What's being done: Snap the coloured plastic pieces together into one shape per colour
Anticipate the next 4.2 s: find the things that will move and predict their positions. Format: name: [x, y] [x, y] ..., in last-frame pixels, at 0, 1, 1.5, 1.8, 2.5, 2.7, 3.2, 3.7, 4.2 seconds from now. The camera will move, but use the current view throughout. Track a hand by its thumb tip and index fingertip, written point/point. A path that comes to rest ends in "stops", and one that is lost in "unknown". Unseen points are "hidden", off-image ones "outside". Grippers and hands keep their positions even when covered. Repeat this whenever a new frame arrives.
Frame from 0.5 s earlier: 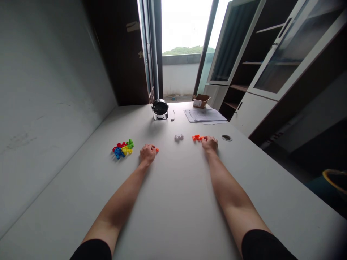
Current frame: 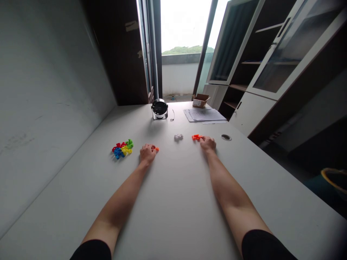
orange plastic piece: [156, 149] [159, 147] [163, 150] stops
left hand: [154, 149]/[155, 148] [160, 148]/[159, 148] [162, 150]/[163, 150] [163, 151]/[164, 151] [162, 153]/[164, 150] [163, 152]/[163, 150] [161, 151]/[162, 151] [162, 151]/[162, 153] [161, 150]/[161, 155]
right hand: [201, 139]/[201, 139] [168, 149]/[165, 145] [167, 153]/[163, 148] [166, 153]/[165, 151] [164, 151]/[165, 152] [165, 150]/[166, 152] [167, 153]/[165, 148] stops

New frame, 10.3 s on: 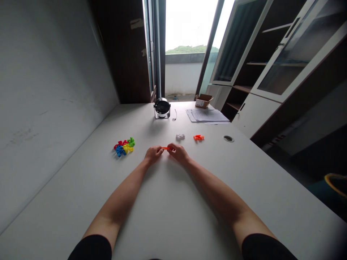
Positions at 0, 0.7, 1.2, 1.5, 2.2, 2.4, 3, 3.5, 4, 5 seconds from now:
orange plastic piece: [166, 149] [184, 135] [201, 137] stops
green plastic piece: [132, 144] [132, 144] [132, 144] [132, 144] [132, 144] [132, 144] [132, 144] [134, 146] [141, 146] [158, 147]
left hand: [163, 149]/[162, 154] [163, 150]/[163, 153] [163, 150]/[164, 152] [162, 150]/[164, 152] [160, 148]/[162, 150] [157, 147]/[159, 148] [148, 143]/[150, 143] [147, 145]/[147, 144] [156, 147]/[158, 147] [159, 149]/[161, 147]
right hand: [168, 150]/[168, 149] [187, 137]/[187, 136] [201, 138]/[201, 136] [201, 139]/[201, 136] [201, 138]/[199, 136] [192, 138]/[190, 137] [168, 150]/[165, 151] stops

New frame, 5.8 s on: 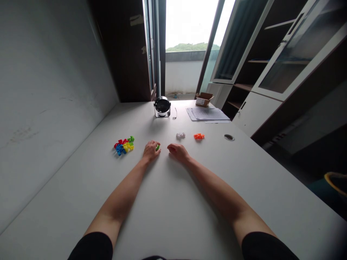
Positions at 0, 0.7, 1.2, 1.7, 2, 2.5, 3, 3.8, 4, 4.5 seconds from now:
green plastic piece: [157, 147] [166, 150] stops

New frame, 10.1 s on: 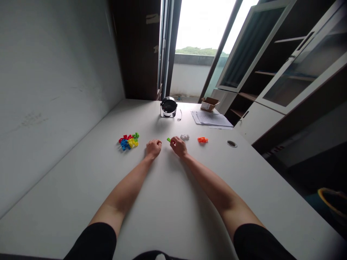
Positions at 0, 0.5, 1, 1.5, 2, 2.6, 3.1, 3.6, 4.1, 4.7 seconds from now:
green plastic piece: [169, 140] [164, 135] [165, 134] stops
green plastic piece: [136, 135] [136, 135] [136, 135] [143, 135] [149, 138] [154, 143] [157, 149] stops
left hand: [159, 144]/[161, 144] [155, 141]/[157, 141] [146, 137]/[143, 131] [146, 138]/[145, 134] [150, 141]/[149, 135] [156, 143]/[155, 139] [157, 147]/[155, 145] [158, 149]/[157, 147] stops
right hand: [172, 142]/[171, 143] [166, 137]/[165, 136] [165, 141]/[164, 136] [166, 141]/[165, 136] [164, 140]/[162, 139] [165, 146]/[163, 142] [161, 152]/[157, 148] [160, 152]/[159, 149] stops

